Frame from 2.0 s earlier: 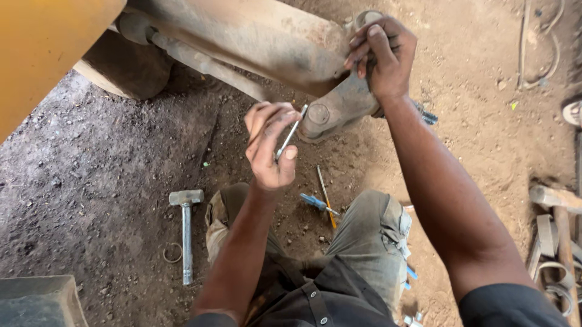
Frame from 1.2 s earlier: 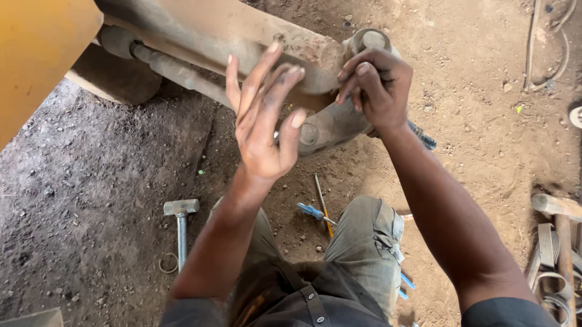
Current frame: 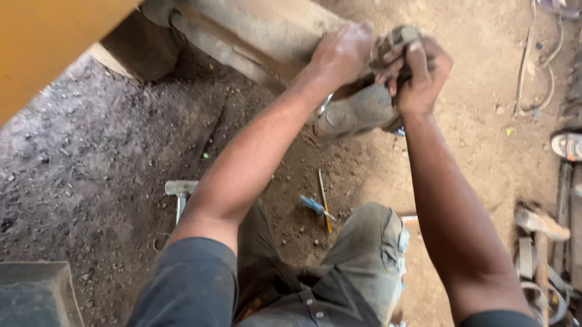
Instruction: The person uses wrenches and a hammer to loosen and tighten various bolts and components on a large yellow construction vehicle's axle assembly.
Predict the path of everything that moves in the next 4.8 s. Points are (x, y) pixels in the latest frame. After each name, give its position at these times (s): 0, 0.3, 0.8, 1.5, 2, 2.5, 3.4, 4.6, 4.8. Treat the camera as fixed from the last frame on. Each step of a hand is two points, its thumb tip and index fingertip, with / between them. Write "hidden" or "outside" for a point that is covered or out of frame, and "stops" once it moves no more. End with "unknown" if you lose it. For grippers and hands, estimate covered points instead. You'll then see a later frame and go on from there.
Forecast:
silver ring wrench: (328, 98) (320, 72) (330, 57) (305, 136) (302, 136) (298, 128) (310, 107) hidden hidden
left hand: (364, 46)/(363, 44) (337, 53)/(341, 44) (325, 24)/(328, 16) (303, 146)/(300, 144) (306, 155)/(306, 148) (270, 166)/(311, 167) (316, 148)/(336, 150) (396, 106)/(390, 56) (377, 112)/(377, 57)
right hand: (416, 43)/(396, 58) (417, 46)/(397, 61) (419, 47)/(399, 63) (424, 43)/(404, 59) (422, 42)/(403, 57) (427, 49)/(405, 66) (422, 53)/(401, 65) (427, 42)/(406, 60) (419, 49)/(398, 64)

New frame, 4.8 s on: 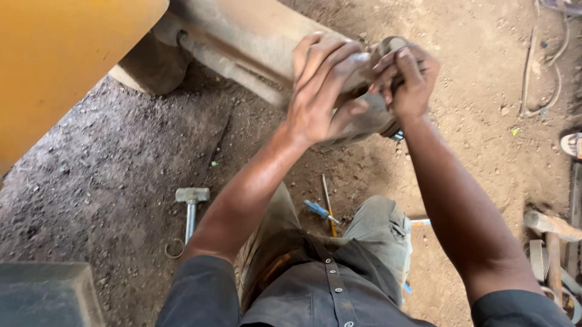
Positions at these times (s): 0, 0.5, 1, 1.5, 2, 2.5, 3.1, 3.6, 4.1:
left hand: (363, 107)/(360, 57) (368, 76)/(359, 48) (321, 64)/(336, 82) (320, 69)/(338, 93) (334, 61)/(349, 77) (327, 70)/(345, 40) (339, 55)/(348, 35) (339, 49)/(352, 38) (339, 46)/(354, 61)

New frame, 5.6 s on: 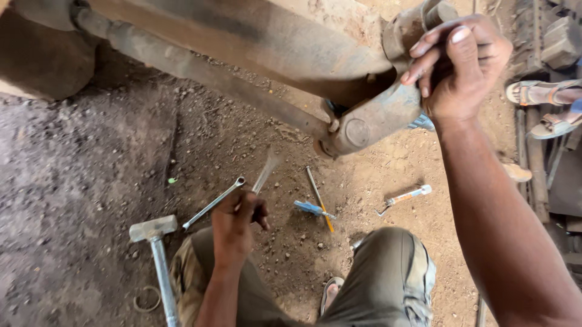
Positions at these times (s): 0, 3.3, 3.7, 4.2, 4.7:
silver ring wrench: (257, 184) (243, 197) (307, 166) (318, 161) (324, 157)
left hand: (251, 192)/(261, 200) (241, 203)/(246, 203) (302, 179)/(307, 185) (320, 170)/(321, 182) (330, 160)/(325, 172)

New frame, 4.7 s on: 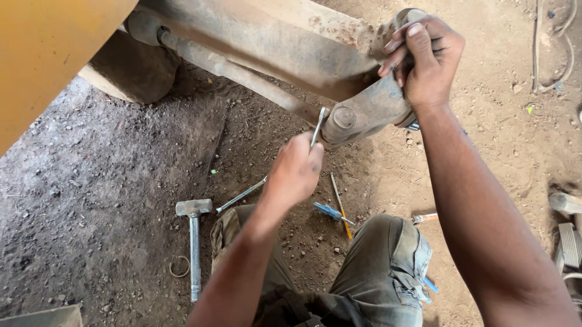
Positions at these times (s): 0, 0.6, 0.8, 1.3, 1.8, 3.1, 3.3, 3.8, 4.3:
silver ring wrench: (315, 138) (316, 131) (317, 125) (316, 126) (316, 127) (323, 119) stops
left hand: (317, 140)/(317, 154) (308, 154)/(307, 149) (308, 152)/(308, 150) (333, 100)/(330, 112) (299, 110)/(311, 135) (306, 124)/(306, 150) (297, 111)/(295, 141) (294, 119)/(295, 146) (299, 106)/(299, 138)
right hand: (417, 22)/(399, 43) (421, 23)/(398, 45) (419, 24)/(398, 46) (413, 25)/(393, 43) (411, 27)/(392, 47) (413, 27)/(393, 47) (473, 24)/(416, 43) (489, 31)/(431, 43) (491, 25)/(431, 38)

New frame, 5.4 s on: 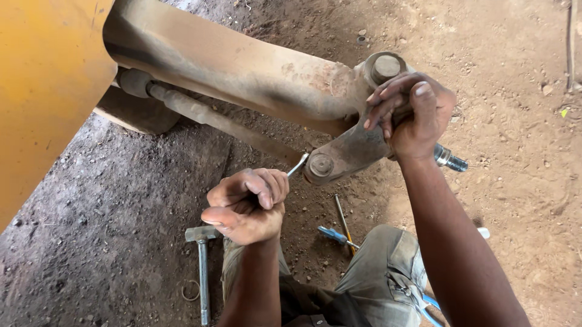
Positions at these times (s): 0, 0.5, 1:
left hand: (205, 208)/(263, 204) (200, 206)/(264, 204) (193, 191)/(261, 196)
right hand: (429, 83)/(388, 97) (429, 87)/(389, 102) (412, 90)/(377, 105)

